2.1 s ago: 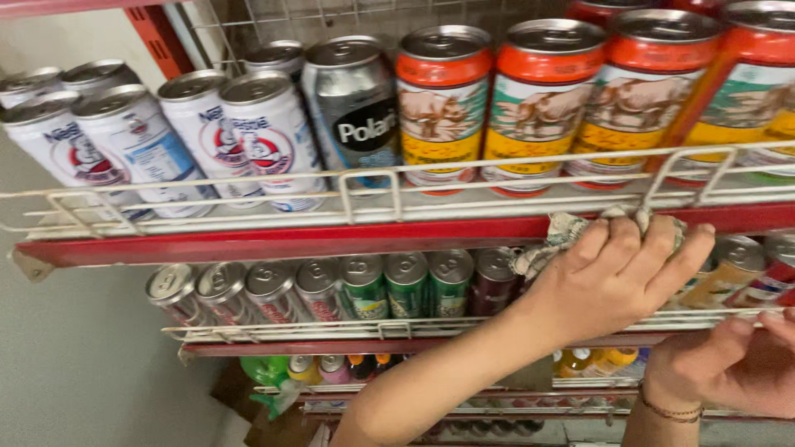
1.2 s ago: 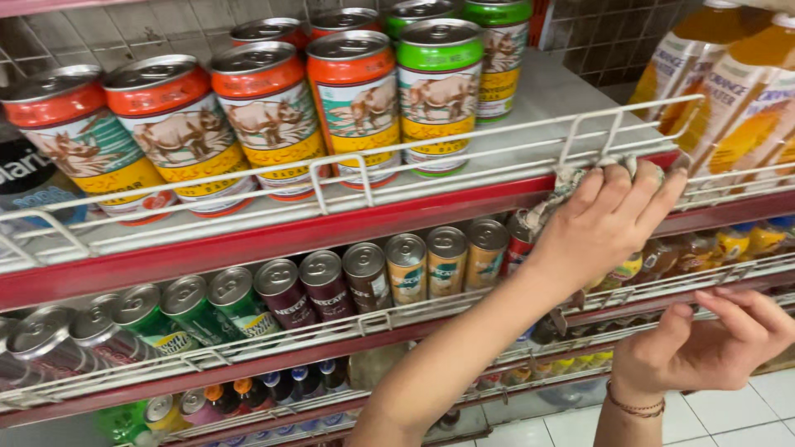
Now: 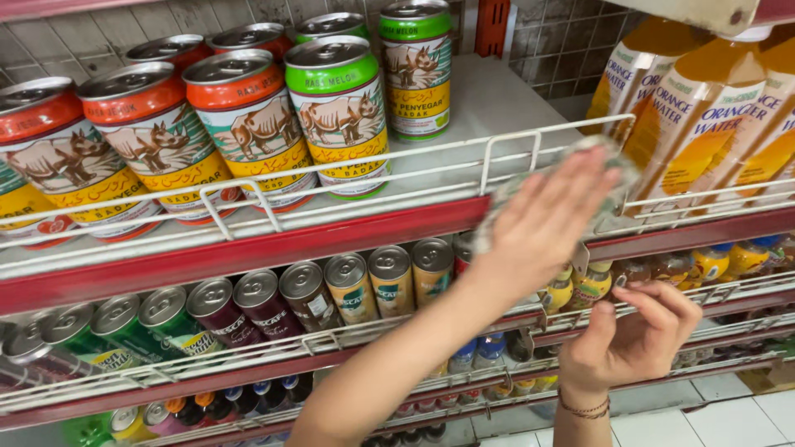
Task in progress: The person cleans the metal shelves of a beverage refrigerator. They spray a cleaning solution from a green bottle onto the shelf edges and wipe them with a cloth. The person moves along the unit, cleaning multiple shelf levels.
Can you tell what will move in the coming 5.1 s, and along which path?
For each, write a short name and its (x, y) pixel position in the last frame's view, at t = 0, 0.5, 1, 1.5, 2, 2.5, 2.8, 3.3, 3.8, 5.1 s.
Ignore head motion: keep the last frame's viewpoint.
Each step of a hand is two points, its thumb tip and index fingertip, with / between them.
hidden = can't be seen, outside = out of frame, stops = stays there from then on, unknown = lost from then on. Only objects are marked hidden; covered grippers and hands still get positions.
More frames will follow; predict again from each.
green and white checked cloth: (555, 196) (430, 228) (92, 272) (39, 280) outside outside outside outside outside (544, 240)
left hand: (574, 211)/(610, 161) (447, 250)/(468, 213) (121, 296)/(46, 263) (60, 307)/(11, 269) outside outside outside outside outside (556, 257)/(590, 224)
right hand: (605, 297)/(622, 290) (473, 288)/(509, 232) (260, 314)/(260, 257) (74, 346)/(59, 291) outside outside outside outside outside (557, 357)/(587, 324)

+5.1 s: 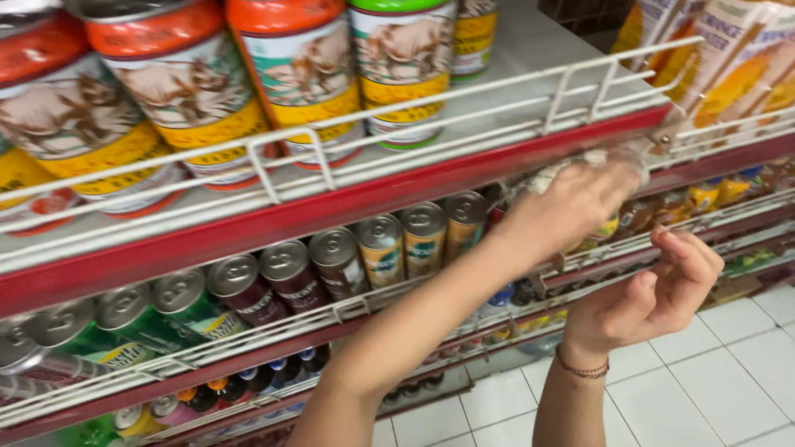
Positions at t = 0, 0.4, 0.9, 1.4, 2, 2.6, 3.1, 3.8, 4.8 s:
green and white checked cloth: (584, 176) (579, 309) (450, 294) (525, 265) (350, 322) (314, 336) (198, 366) outside outside
left hand: (597, 191)/(630, 156) (581, 358)/(621, 342) (470, 306)/(492, 282) (540, 285)/(562, 261) (370, 329)/(383, 311) (325, 346)/(327, 328) (203, 374)/(208, 359) outside outside
right hand: (647, 273)/(663, 241) (662, 290)/(678, 273) (572, 285)/(575, 271) (573, 298)/(575, 288) (416, 325)/(416, 314) (349, 349)/(345, 339) (224, 390)/(217, 386) (93, 423)/(74, 390) (114, 418)/(85, 420)

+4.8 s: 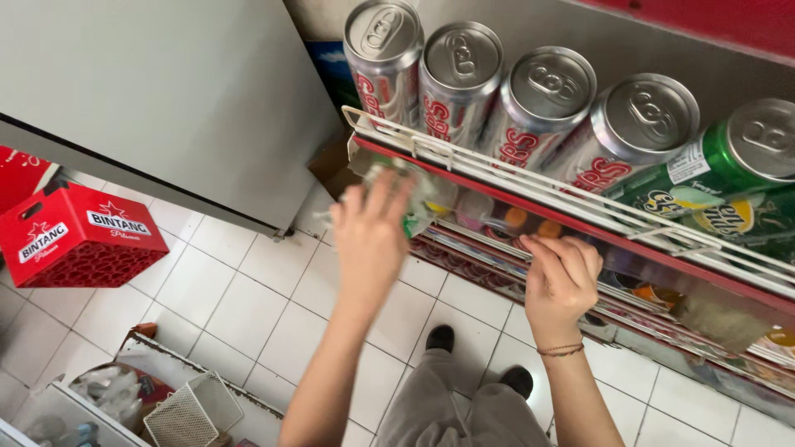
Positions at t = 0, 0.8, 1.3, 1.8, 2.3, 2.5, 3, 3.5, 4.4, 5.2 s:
green and white checked cloth: (388, 196) (467, 223) (643, 293) outside outside outside outside outside outside outside
left hand: (394, 223)/(416, 178) (483, 241)/(500, 208) (662, 321)/(701, 288) outside outside outside outside outside outside outside
right hand: (536, 250)/(526, 238) (556, 271)/(543, 261) (762, 370)/(761, 364) outside outside outside outside outside outside outside

